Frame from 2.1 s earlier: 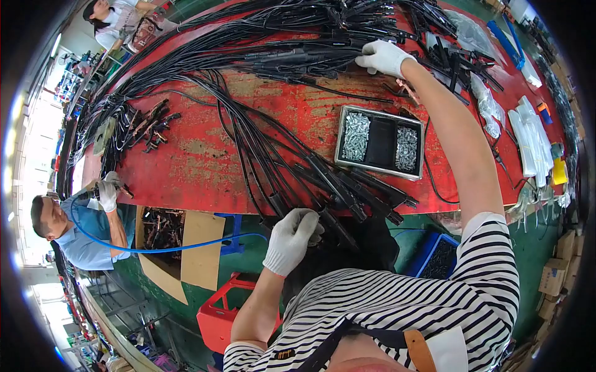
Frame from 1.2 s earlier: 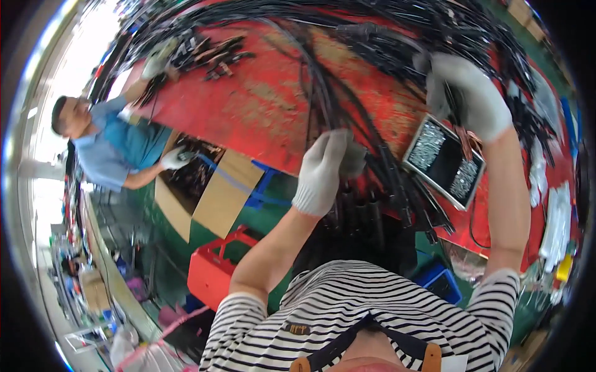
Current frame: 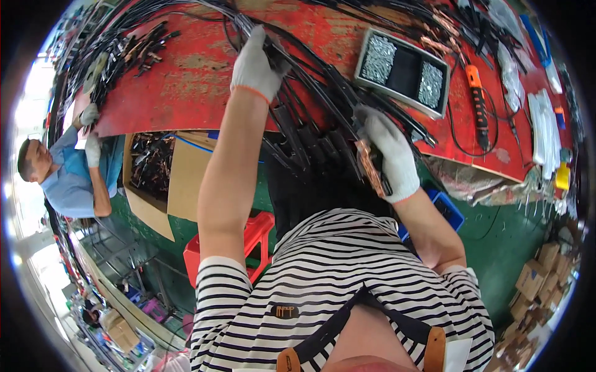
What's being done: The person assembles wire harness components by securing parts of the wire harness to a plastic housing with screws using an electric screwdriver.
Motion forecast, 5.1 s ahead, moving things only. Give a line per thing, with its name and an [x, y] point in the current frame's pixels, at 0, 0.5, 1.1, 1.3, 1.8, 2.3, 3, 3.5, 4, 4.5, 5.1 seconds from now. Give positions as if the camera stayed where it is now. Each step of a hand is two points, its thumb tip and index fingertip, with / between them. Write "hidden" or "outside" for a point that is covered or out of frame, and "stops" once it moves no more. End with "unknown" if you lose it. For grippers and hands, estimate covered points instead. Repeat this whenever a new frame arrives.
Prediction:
black plastic housing with cable: [261, 42] [322, 100] [331, 104] [324, 96] [304, 93] [309, 86] [336, 79] [335, 68] [324, 71] [326, 76] [336, 79]
left hand: [254, 31]/[267, 37] [331, 112]/[343, 116] [333, 118]/[349, 124] [324, 113]/[341, 110] [305, 124]/[320, 107] [317, 110]/[332, 110] [299, 98]/[311, 103] [347, 127]/[344, 125] [341, 135]/[343, 130] [330, 131]/[333, 130] [344, 132]/[345, 136]
right hand: [372, 119]/[357, 111] [359, 112]/[344, 108] [356, 91]/[343, 87] [348, 84]/[337, 78] [330, 83]/[321, 78] [339, 86]/[332, 80] [336, 77]/[328, 90] [335, 83]/[322, 86] [331, 96]/[320, 103] [377, 70]/[375, 59] [361, 99]/[353, 96]

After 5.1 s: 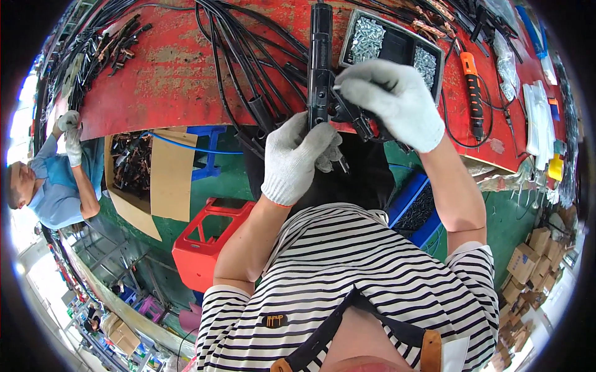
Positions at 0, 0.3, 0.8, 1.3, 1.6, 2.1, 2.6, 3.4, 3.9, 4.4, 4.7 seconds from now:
black plastic housing with cable: [319, 65] [324, 70] [318, 65] [326, 71] [328, 70] [332, 67] [325, 66] [334, 67] [338, 66] [344, 67] [345, 68]
orange and black electric screwdriver: [474, 92] [474, 92] [474, 92] [474, 92] [474, 92] [474, 92] [474, 92] [538, 98] [474, 116] [467, 117] [455, 114]
small silver screw: [336, 87] [324, 96] [320, 95] [327, 95] [332, 94] [337, 96] [325, 94] [336, 92] [342, 90] [348, 88] [350, 90]
small silver screw: hidden hidden hidden hidden [415, 69] [333, 121] [323, 120] [334, 118] [340, 116] [345, 115] [346, 117]
left hand: [329, 125]/[330, 128] [332, 130]/[334, 130] [325, 126]/[330, 125] [331, 123]/[335, 125] [336, 124]/[337, 123] [342, 127]/[343, 127] [329, 125]/[333, 123] [344, 125]/[343, 125] [351, 124]/[349, 128] stops
right hand: [348, 89]/[340, 84] [331, 103]/[334, 96] [369, 75]/[370, 65] [420, 71]/[419, 66] [416, 75]/[410, 65] [341, 125]/[332, 118] [386, 91]/[388, 75] [534, 87]/[531, 79] [514, 124]/[503, 52] [497, 110]/[485, 40] [481, 121]/[469, 44]

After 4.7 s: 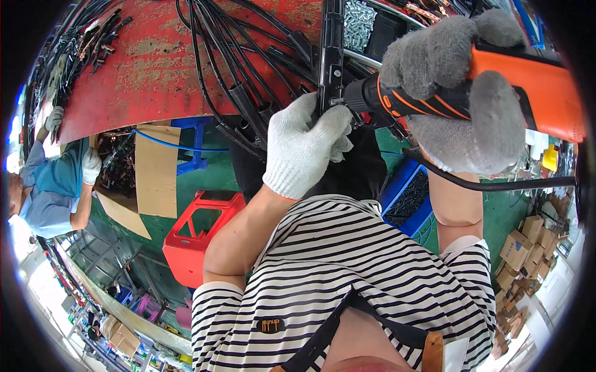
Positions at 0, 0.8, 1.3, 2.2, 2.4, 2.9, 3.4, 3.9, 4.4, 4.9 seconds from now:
black plastic housing with cable: [332, 50] [330, 50] [298, 50] [307, 56] [313, 56] [303, 64] [310, 117] [320, 120] stops
orange and black electric screwdriver: [470, 96] [399, 41] [421, 42] [465, 80] [461, 89] [453, 81] [510, 63] [468, 74] [468, 77] [467, 80]
small silver screw: [337, 73] [332, 81] [302, 81] [313, 86] [318, 88] hidden hidden hidden hidden hidden
small silver screw: [333, 101] [325, 112] [299, 111] hidden hidden hidden hidden hidden hidden hidden
left hand: [344, 109]/[342, 114] [334, 120]/[334, 119] [269, 70]/[312, 83] [287, 71]/[314, 83] [290, 71]/[315, 94] [284, 75]/[313, 101] [316, 150]/[321, 154] [327, 168]/[323, 171] [321, 170]/[318, 166] [314, 165]/[313, 161]
right hand: [497, 106]/[480, 17] [387, 13]/[362, 9] [422, 10]/[384, 1] [524, 86]/[488, 4] [543, 131]/outside [524, 132]/[483, 17] [512, 44]/[504, 46] [460, 65]/[472, 61] outside outside

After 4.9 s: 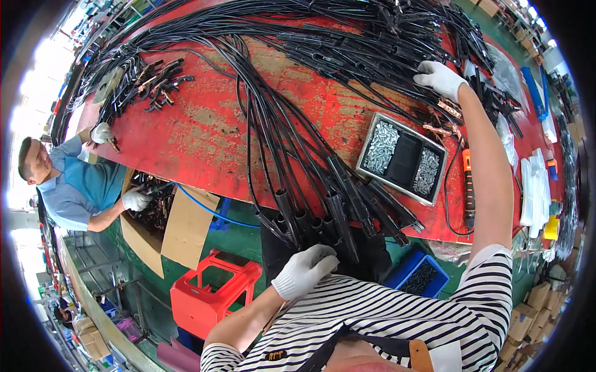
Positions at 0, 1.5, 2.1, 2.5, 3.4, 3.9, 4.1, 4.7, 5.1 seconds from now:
black plastic housing with cable: [359, 61] [284, 142] [263, 143] [281, 149] [359, 190] [361, 190] [356, 186] [348, 177] [328, 161]
left hand: [332, 261]/[331, 256] [275, 108]/[285, 119] [249, 98]/[275, 100] [268, 105]/[291, 113] [354, 180]/[366, 183] [354, 183]/[370, 180] [350, 180]/[364, 183] [349, 170]/[354, 170] [339, 156]/[335, 157]
right hand: [415, 79]/[417, 71] [367, 265]/[358, 253] [377, 242]/[346, 232] [354, 268]/[327, 250] [384, 207]/[377, 197] [384, 186]/[381, 173] [383, 187]/[380, 176] [369, 191]/[379, 171] [351, 193]/[345, 177]

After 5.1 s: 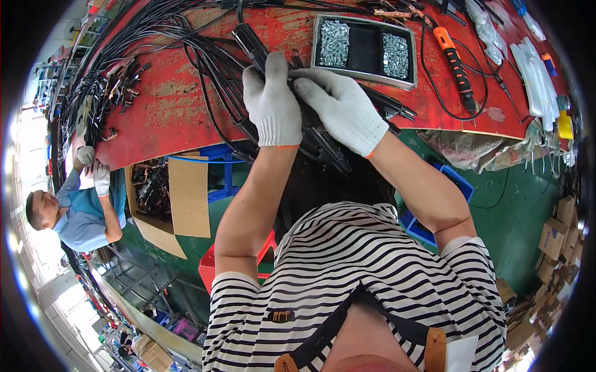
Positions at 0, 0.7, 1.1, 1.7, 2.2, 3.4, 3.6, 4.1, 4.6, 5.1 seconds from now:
black plastic housing with cable: [265, 65] [279, 54] [253, 56] [271, 72] [285, 59] [299, 73] [299, 72] [304, 70] [305, 73] [307, 75]
left hand: [272, 56]/[275, 61] [284, 108]/[298, 114] [282, 115]/[294, 117] [276, 122]/[289, 123] [300, 114]/[307, 114] [312, 127]/[320, 127] [314, 129]/[322, 129] [320, 126]/[325, 128] [322, 124]/[328, 124] [329, 126]/[332, 130]
right hand: [299, 85]/[294, 76] [290, 94]/[281, 82] [272, 105]/[270, 82] [339, 54]/[341, 48] [336, 41]/[337, 36] [301, 99]/[311, 94] [301, 99]/[311, 91] [309, 94]/[313, 87] [310, 94]/[316, 86] [309, 90]/[317, 83]

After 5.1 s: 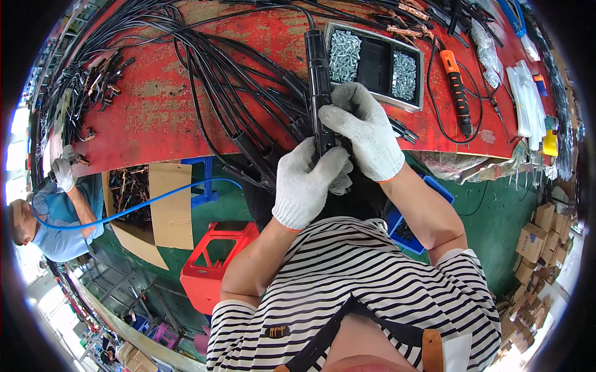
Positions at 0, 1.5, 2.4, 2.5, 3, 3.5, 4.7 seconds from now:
orange and black electric screwdriver: [456, 89] [456, 89] [456, 89] [456, 89] [456, 89] [456, 89] [515, 113]
small silver screw: hidden [317, 113] [322, 112] [324, 112] [325, 114] [327, 116] [332, 108]
small silver screw: hidden hidden hidden hidden [332, 149] [326, 143] [331, 134]
left hand: [341, 150]/[340, 153] [328, 144]/[329, 140] [334, 146]/[336, 145] [336, 147]/[337, 145] [342, 154]/[340, 155] [339, 151]/[341, 149] [339, 141]/[339, 141]
right hand: [324, 110]/[329, 101] [408, 62]/[408, 57] [340, 139]/[331, 127] [340, 142]/[330, 131] [340, 149]/[334, 129] [359, 100]/[359, 90] [533, 112]/[518, 68]

